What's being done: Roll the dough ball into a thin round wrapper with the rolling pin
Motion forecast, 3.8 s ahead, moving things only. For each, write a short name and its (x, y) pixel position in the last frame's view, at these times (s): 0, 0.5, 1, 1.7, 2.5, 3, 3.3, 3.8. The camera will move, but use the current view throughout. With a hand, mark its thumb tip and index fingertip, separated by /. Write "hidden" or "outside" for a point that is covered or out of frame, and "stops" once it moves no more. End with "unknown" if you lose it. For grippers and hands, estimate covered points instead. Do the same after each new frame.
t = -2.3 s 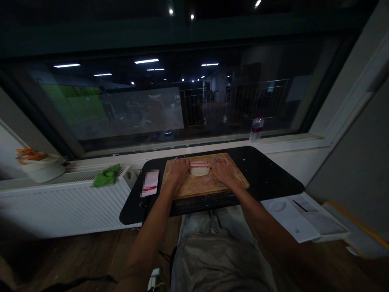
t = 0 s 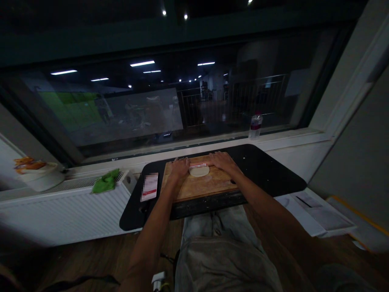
wooden rolling pin with red and white label: (199, 165) (199, 164) (197, 164) (202, 155) (202, 151) (201, 152) stops
left hand: (187, 163)/(187, 161) (187, 165)/(187, 163) (185, 162)/(185, 165) (177, 157)/(179, 157) (197, 170)/(194, 165) (199, 169)/(195, 165) (201, 173)/(199, 168) (190, 165)/(191, 168)

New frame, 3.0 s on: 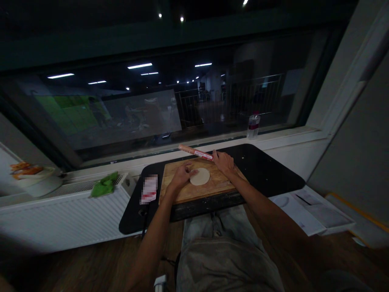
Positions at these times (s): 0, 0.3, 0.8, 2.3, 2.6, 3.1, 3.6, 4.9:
wooden rolling pin with red and white label: (200, 153) (200, 155) (199, 156) (195, 169) (194, 170) (196, 176) (197, 178) (197, 173)
left hand: (198, 170)/(194, 166) (200, 173)/(198, 169) (189, 167)/(190, 169) (181, 166)/(181, 168) (184, 172)/(182, 172) (186, 177)/(183, 177) (185, 177)/(184, 178) (186, 173)/(185, 172)
right hand: (214, 150)/(214, 157) (214, 151)/(215, 157) (214, 152)/(214, 157) (207, 160)/(208, 160) (208, 164)/(210, 167) (210, 168)/(213, 171) (211, 170)/(213, 173) (210, 165)/(212, 169)

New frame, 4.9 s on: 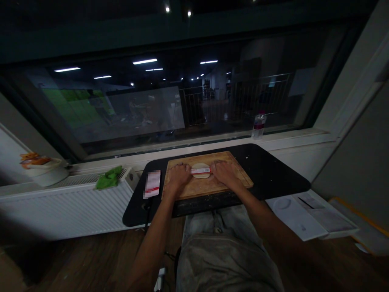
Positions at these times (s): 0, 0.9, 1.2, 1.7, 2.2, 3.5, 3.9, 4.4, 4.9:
right hand: (214, 164)/(215, 167) (214, 174)/(216, 171) (214, 172)/(216, 173) (213, 161)/(215, 165) (212, 164)/(213, 164) (217, 172)/(218, 172) (216, 170)/(217, 172) (215, 163)/(216, 165) (217, 167)/(218, 169)

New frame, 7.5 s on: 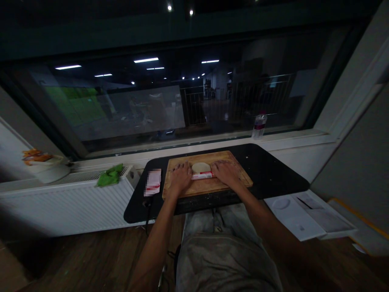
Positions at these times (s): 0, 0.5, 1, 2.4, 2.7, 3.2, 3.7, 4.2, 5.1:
wooden rolling pin with red and white label: (201, 175) (201, 172) (200, 170) (198, 167) (199, 165) (202, 156) (201, 155) (200, 156) hidden
left hand: (190, 169)/(189, 164) (192, 169)/(189, 164) (190, 164)/(188, 163) (182, 160)/(184, 161) (178, 158)/(179, 155) (188, 161)/(185, 157) unknown
right hand: (214, 164)/(215, 167) (212, 160)/(215, 164) (213, 157)/(215, 161) (206, 168)/(205, 165) (205, 168)/(203, 163) (208, 160)/(206, 155) stops

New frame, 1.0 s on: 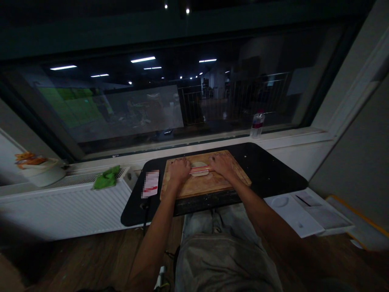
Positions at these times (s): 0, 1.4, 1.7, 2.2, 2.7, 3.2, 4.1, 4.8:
wooden rolling pin with red and white label: (199, 170) (197, 166) (197, 165) (200, 156) (199, 155) (198, 155) hidden (196, 166)
left hand: (188, 163)/(186, 163) (179, 160)/(182, 161) (176, 157)/(177, 154) (186, 161)/(183, 156) unknown
right hand: (211, 156)/(213, 160) (205, 168)/(203, 164) (203, 167)/(201, 163) (206, 160)/(204, 155) stops

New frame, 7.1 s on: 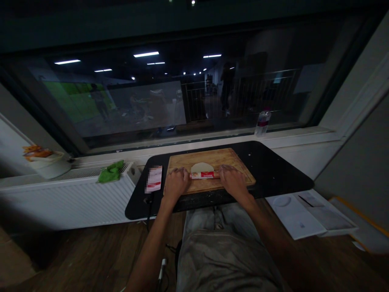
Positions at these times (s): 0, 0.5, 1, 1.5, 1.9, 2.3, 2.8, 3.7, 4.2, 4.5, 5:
left hand: (185, 172)/(185, 176) (186, 170)/(186, 171) (186, 169)/(185, 169) (187, 172)/(186, 175) (189, 173)/(188, 176) (191, 177)/(190, 175) (191, 176)/(190, 175) (190, 167)/(190, 166) stops
right hand: (221, 169)/(220, 169) (218, 163)/(218, 165) (214, 159)/(213, 158) (215, 159)/(215, 160) (216, 160)/(216, 162) (216, 160)/(217, 163) (218, 162)/(219, 165) (219, 162)/(220, 164) (220, 164)/(221, 166) (222, 168)/(223, 170) (222, 171)/(221, 172)

